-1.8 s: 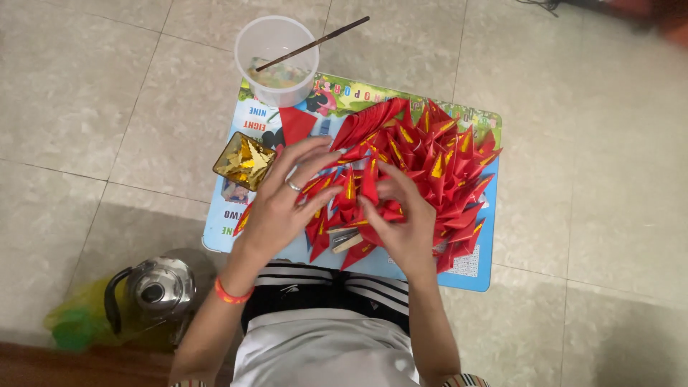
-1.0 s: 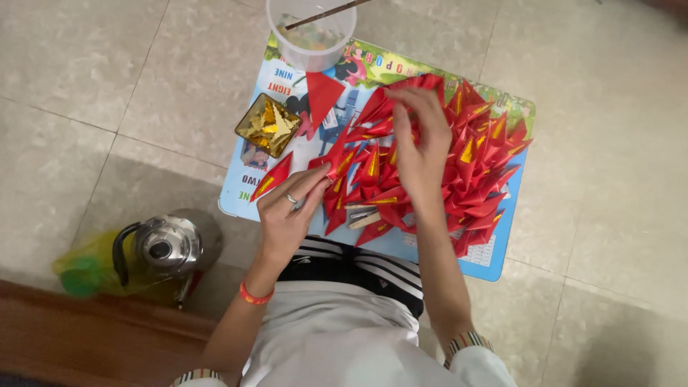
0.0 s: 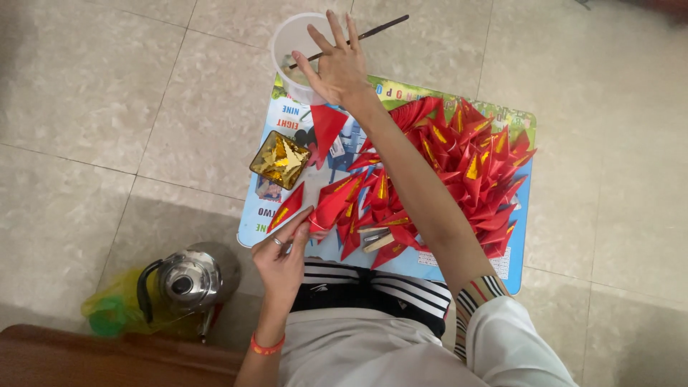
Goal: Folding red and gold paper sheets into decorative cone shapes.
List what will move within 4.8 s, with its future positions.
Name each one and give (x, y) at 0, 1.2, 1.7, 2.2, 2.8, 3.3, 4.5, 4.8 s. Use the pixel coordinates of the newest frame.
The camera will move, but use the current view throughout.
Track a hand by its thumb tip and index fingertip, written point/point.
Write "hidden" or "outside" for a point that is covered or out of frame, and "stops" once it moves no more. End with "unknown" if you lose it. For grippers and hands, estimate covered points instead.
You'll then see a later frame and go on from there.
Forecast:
red folded paper cone: (334, 202) (339, 208) (342, 219) (356, 193) (406, 200) (407, 206) stops
left hand: (307, 224)/(303, 208) (304, 199)/(318, 188) (302, 208)/(319, 203) (334, 225)/(333, 204) (351, 227)/(354, 205) (286, 158)/(273, 163) (273, 162)/(272, 146) (280, 158)/(273, 151)
right hand: (294, 58)/(320, 70) (418, 250)/(351, 209) (447, 256)/(382, 225) (369, 244)/(383, 206) (398, 225)/(436, 191) (407, 231)/(441, 197) stops

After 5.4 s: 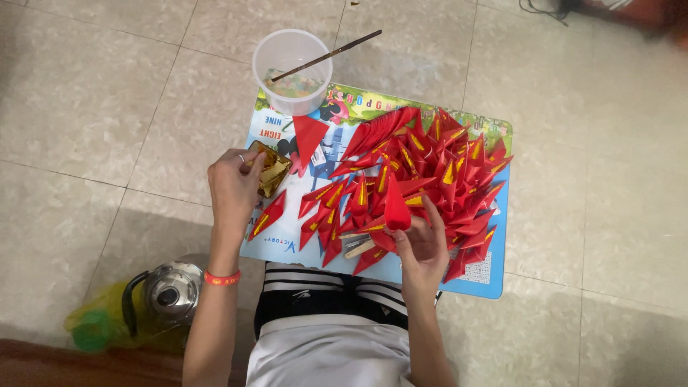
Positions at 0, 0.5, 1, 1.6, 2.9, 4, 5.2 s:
red folded paper cone: (396, 203) (383, 187) (369, 187) (367, 190) (374, 191) (376, 194) (382, 193)
small gold foil strip: (261, 159) (303, 171) (354, 189) (365, 189) (372, 193) (378, 197) hidden
left hand: (264, 157)/(260, 158) (298, 173)/(295, 164) (363, 194)/(357, 182) (368, 193)/(355, 166) (363, 189)/(367, 180) (371, 197)/(372, 185) (374, 195)/(377, 184)
right hand: (397, 232)/(426, 198) (394, 214)/(426, 174) (386, 207)/(412, 164) (372, 204)/(397, 164) (385, 199)/(405, 165) (387, 204)/(401, 172) (385, 223)/(416, 186)

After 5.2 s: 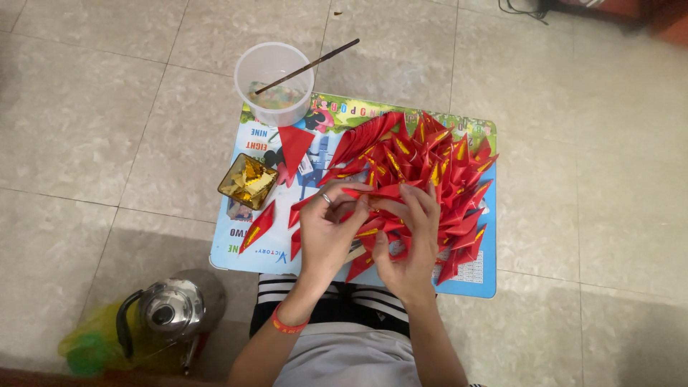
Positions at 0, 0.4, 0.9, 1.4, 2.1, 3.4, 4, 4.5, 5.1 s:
red folded paper cone: (373, 198) (373, 199) (382, 208) (390, 220) (435, 217) (463, 214) hidden hidden hidden
left hand: (367, 201)/(369, 190) (367, 205)/(369, 192) (365, 205)/(367, 192) (368, 214)/(371, 204) (366, 235)/(368, 213) (356, 253)/(360, 242) (327, 196)/(329, 186) (325, 186)/(327, 169) (330, 198)/(327, 175)
right hand: (379, 228)/(405, 188) (380, 225)/(402, 186) (373, 225)/(408, 192) (385, 228)/(418, 193) (419, 216)/(453, 181) (444, 210)/(457, 196) (451, 213)/(451, 202) (437, 217)/(442, 209) (439, 219)/(441, 211)

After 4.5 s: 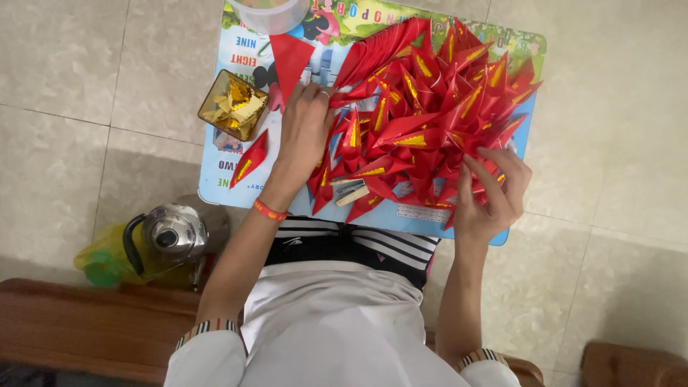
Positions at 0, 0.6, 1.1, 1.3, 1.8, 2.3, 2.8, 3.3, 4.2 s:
red folded paper cone: hidden hidden (360, 59) (359, 59) (332, 67) (344, 141) (327, 160) (289, 152) (278, 157)
left hand: (330, 112)/(333, 90) (335, 128)/(332, 99) (357, 76)/(356, 69) (352, 77)/(348, 61) (333, 87)/(337, 72) (337, 172)/(346, 158) (308, 181)/(326, 175) (290, 174)/(277, 140) (262, 170)/(268, 155)
right hand: (461, 164)/(469, 156) (462, 166)/(467, 158) (466, 167)/(472, 158) (467, 169)/(473, 160) (464, 169)/(471, 161) (364, 185)/(384, 139) (342, 190)/(353, 132) (306, 136)/(297, 108) outside

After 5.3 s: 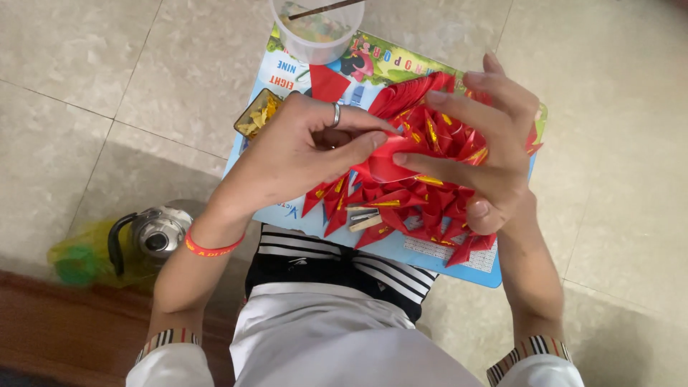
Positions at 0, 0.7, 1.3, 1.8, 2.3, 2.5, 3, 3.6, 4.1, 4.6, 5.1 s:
red folded paper cone: (389, 159) (383, 171) (303, 138) (371, 171) (389, 171) (389, 172) (394, 174) (394, 176) (396, 176) (419, 163) (426, 164)
small gold foil strip: hidden hidden hidden hidden hidden hidden hidden hidden hidden (367, 151) (408, 175)
left hand: (376, 140)/(393, 135) (358, 149)/(373, 144) (314, 164)/(284, 130) (368, 192)/(347, 148) (284, 108)/(288, 105) (282, 113)/(287, 107) (279, 116)/(275, 118) (277, 116)/(271, 108) (289, 117)/(295, 103) (350, 154)/(368, 134) (390, 169)/(405, 156)
right hand: (472, 201)/(405, 156) (493, 227)/(422, 180) (331, 212)/(369, 171) (376, 201)/(430, 173) (390, 199)/(444, 175) (392, 202)/(440, 176) (400, 201)/(440, 177) (398, 204)/(439, 180) (400, 204)/(441, 179) (426, 198)/(482, 167) (425, 198)/(488, 172)

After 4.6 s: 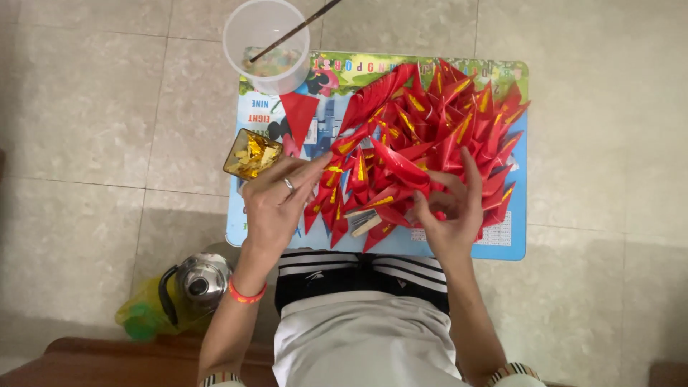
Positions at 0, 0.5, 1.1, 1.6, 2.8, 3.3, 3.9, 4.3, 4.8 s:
small gold foil strip: (332, 169) (371, 184) hidden hidden hidden hidden hidden hidden hidden
left hand: (319, 176)/(327, 153) (355, 181)/(358, 167) (243, 150)/(239, 145) (245, 146)/(242, 142) (245, 154)/(244, 145) (252, 152)/(244, 151) (268, 146)/(261, 139) (262, 147)/(260, 145) (260, 157)/(262, 145)
right hand: (416, 196)/(465, 152) (414, 197)/(469, 155) (404, 197)/(451, 154) (413, 199)/(458, 158) (419, 198)/(464, 159) (420, 196)/(464, 157) (416, 192)/(459, 157) (417, 194)/(458, 156) (408, 195)/(437, 160)

